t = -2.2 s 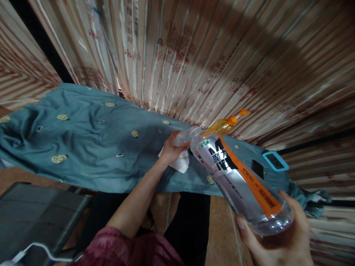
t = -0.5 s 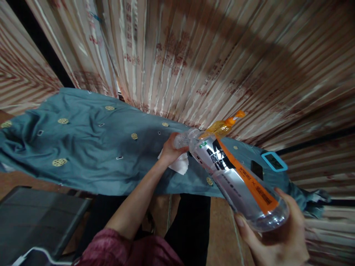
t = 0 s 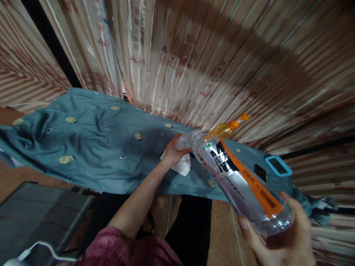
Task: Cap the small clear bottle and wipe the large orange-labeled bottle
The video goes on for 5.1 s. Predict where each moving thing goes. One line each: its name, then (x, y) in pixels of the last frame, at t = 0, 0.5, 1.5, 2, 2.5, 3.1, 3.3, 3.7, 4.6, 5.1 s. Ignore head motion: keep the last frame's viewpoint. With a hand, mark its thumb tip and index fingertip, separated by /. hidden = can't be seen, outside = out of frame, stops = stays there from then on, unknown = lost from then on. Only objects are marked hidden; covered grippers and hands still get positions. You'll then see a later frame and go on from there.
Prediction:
right hand: (236, 212)/(285, 192) (237, 214)/(285, 193) (239, 213)/(285, 191) (240, 212)/(288, 189) (240, 213)/(289, 190) (241, 213)/(289, 190) (241, 212)/(288, 189) (242, 213)/(290, 189) stops

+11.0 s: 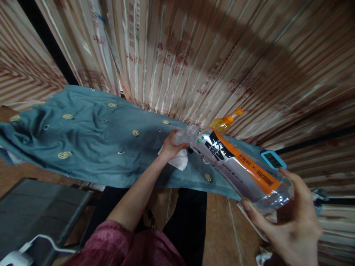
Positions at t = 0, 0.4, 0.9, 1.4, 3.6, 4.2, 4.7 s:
right hand: (241, 197)/(283, 169) (241, 198)/(283, 169) (242, 197)/(284, 167) (243, 195)/(284, 166) (244, 200)/(289, 169) (245, 197)/(289, 164) (245, 197)/(289, 165)

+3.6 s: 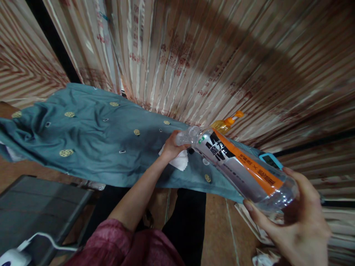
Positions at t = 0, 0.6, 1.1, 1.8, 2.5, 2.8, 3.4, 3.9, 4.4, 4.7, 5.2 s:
right hand: (244, 200)/(288, 170) (246, 197)/(289, 166) (245, 197)/(288, 166) (247, 196)/(287, 164) (247, 197)/(287, 163) (248, 196)/(287, 162) (248, 197)/(288, 164) (246, 191)/(284, 161) (248, 192)/(286, 163) stops

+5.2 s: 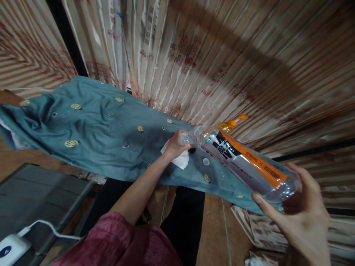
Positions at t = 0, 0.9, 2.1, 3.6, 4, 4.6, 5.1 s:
large clear bottle with orange label: (246, 163) (246, 161) (247, 159) (247, 156) (247, 156) (247, 154) (245, 154)
right hand: (250, 192)/(288, 163) (252, 192)/(286, 159) (255, 191)/(287, 155) (258, 190)/(287, 152) (259, 189)/(288, 151) (262, 189)/(289, 149) (261, 186)/(287, 147)

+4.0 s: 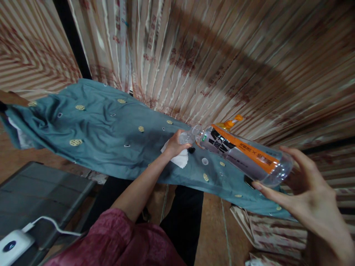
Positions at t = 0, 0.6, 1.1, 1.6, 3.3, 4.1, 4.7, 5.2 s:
large clear bottle with orange label: (243, 154) (242, 152) (241, 151) (236, 159) (153, 139) (153, 131) (156, 132) (159, 132)
translucent white bottle cap: (205, 161) (205, 161) (205, 161) (205, 161) (205, 161) (206, 160) (193, 137) (173, 118)
right hand: (254, 184)/(280, 148) (256, 183)/(280, 146) (255, 181)/(279, 145) (244, 186)/(267, 161) (164, 154)/(155, 153) (203, 159)/(207, 156) (185, 143)/(188, 132) (173, 126)/(168, 116)

